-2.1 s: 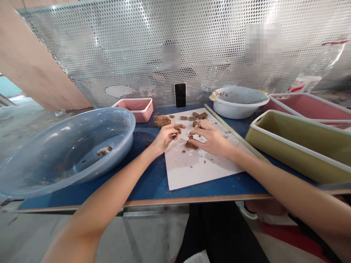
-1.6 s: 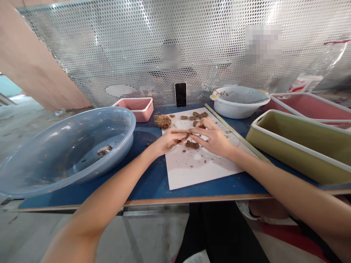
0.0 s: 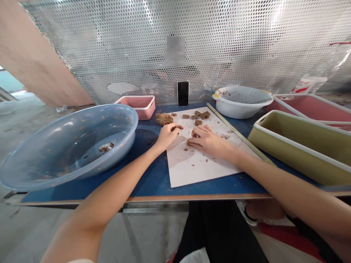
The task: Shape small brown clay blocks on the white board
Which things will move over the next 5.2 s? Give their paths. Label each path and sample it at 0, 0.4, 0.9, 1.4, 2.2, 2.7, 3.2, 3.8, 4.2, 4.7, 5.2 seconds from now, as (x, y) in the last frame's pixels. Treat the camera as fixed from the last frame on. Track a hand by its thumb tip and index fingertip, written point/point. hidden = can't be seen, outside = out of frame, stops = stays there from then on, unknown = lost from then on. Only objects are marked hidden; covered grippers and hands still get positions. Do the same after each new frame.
left hand: (177, 130)/(183, 130) (178, 131)/(183, 132) (178, 132)/(184, 132) (179, 132)/(184, 133) (178, 132)/(183, 133) (178, 133)/(184, 134) (179, 133)/(184, 134) (178, 132)/(184, 133) (177, 132)/(183, 128) (179, 133)/(184, 130) (184, 134)/(189, 128)
right hand: (190, 143)/(190, 145) (191, 143)/(190, 145) (189, 142)/(190, 145) (189, 142)/(191, 146) (189, 143)/(193, 141) (188, 143)/(192, 143) (189, 143)/(191, 143) (191, 140)/(197, 132) (204, 126)/(204, 123) (201, 141)/(199, 137) (201, 142)/(196, 138)

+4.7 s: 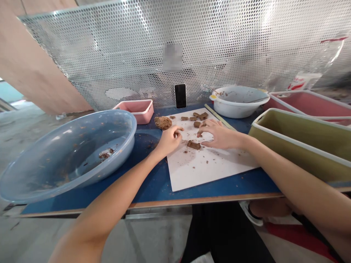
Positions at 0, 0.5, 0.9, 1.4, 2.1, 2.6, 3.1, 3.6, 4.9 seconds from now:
left hand: (179, 136)/(184, 132) (184, 137)/(189, 130) (184, 141)/(192, 147) (186, 143)/(195, 149) (187, 144)/(196, 150) (187, 145)/(196, 150) (184, 140)/(192, 146) (177, 134)/(184, 138) (179, 137)/(186, 137)
right hand: (201, 143)/(198, 139) (201, 144)/(196, 140) (210, 151)/(204, 152) (209, 151)/(202, 152) (209, 151)/(198, 151) (209, 151)/(199, 151) (208, 151)/(199, 151) (194, 150)/(198, 145) (193, 146)/(197, 144)

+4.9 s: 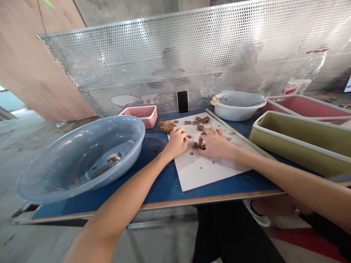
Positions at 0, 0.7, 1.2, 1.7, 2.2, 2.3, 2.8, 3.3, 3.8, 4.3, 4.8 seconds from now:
brown clay block: (199, 146) (198, 146) (198, 146) (199, 146) (200, 147) (199, 146) (200, 149) (200, 153) (202, 161) (207, 165) (211, 167)
right hand: (198, 148)/(202, 146) (197, 148)/(202, 147) (197, 149)/(202, 147) (197, 149)/(202, 147) (198, 148)/(203, 148) (199, 148)/(203, 148) (201, 151)/(202, 151) (202, 156)/(203, 155) (205, 163)/(206, 162) (208, 167)/(210, 165) (214, 169)/(215, 168)

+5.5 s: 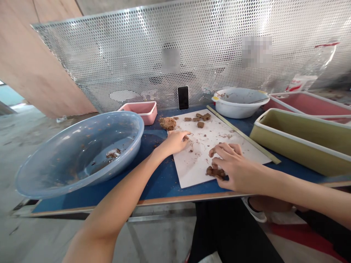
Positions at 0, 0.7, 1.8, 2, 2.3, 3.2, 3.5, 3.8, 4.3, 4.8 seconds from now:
brown clay block: (216, 172) (216, 177) (216, 146) (214, 145) (215, 150) (214, 149) (212, 149) (211, 147) (205, 143) (202, 141)
left hand: (185, 139)/(191, 135) (186, 140)/(191, 135) (207, 152)/(205, 129) (207, 150)/(207, 135) (201, 147)/(210, 147) (200, 145)/(208, 144) (201, 146)/(209, 145) (201, 146)/(205, 143) (201, 145)/(202, 138) (200, 145)/(198, 137)
right hand: (218, 173)/(221, 173) (217, 177)/(218, 176) (214, 147)/(216, 152) (211, 145)/(218, 151) (208, 148)/(225, 151) (208, 142)/(220, 150) (209, 139)/(216, 152) (213, 139)/(213, 132) (208, 147)/(208, 141) (204, 143)/(204, 142)

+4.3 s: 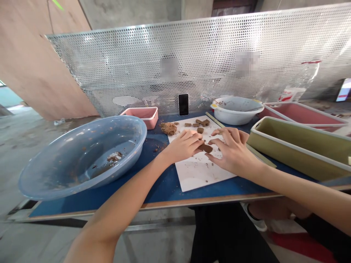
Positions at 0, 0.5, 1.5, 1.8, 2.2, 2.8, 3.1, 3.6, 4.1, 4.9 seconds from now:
brown clay block: (206, 148) (202, 146) (199, 149) stops
left hand: (201, 150)/(202, 142) (201, 150)/(199, 142) (197, 155)/(198, 147) (197, 149)/(196, 145) (193, 149)/(195, 151) (186, 142)/(197, 145) (186, 141)/(196, 141) (183, 140)/(194, 138) stops
right hand: (208, 151)/(208, 145) (205, 148)/(205, 147) (201, 151)/(201, 151) (201, 151)/(199, 150) (204, 154)/(200, 151) (208, 153)/(199, 150) (212, 151)/(203, 145) unknown

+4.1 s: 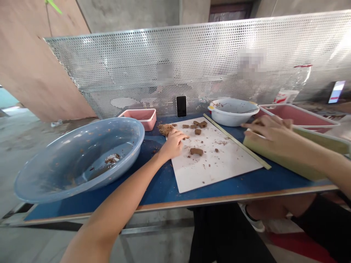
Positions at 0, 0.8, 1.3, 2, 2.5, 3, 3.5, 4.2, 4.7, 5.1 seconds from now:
left hand: (179, 141)/(190, 139) (180, 142)/(191, 142) (181, 143)/(191, 143) (182, 143)/(191, 144) (182, 143)/(191, 144) (182, 143)/(191, 144) (182, 146)/(194, 150) (183, 146)/(195, 150) (183, 143)/(195, 144) (180, 141)/(191, 139)
right hand: (246, 130)/(243, 128) (204, 163)/(194, 152) (204, 163)/(195, 152) (202, 160)/(193, 150) (199, 158)/(192, 150) (200, 158)/(192, 150) (205, 157)/(198, 153) (206, 158)/(198, 154) (205, 157)/(196, 152) (202, 158)/(194, 151)

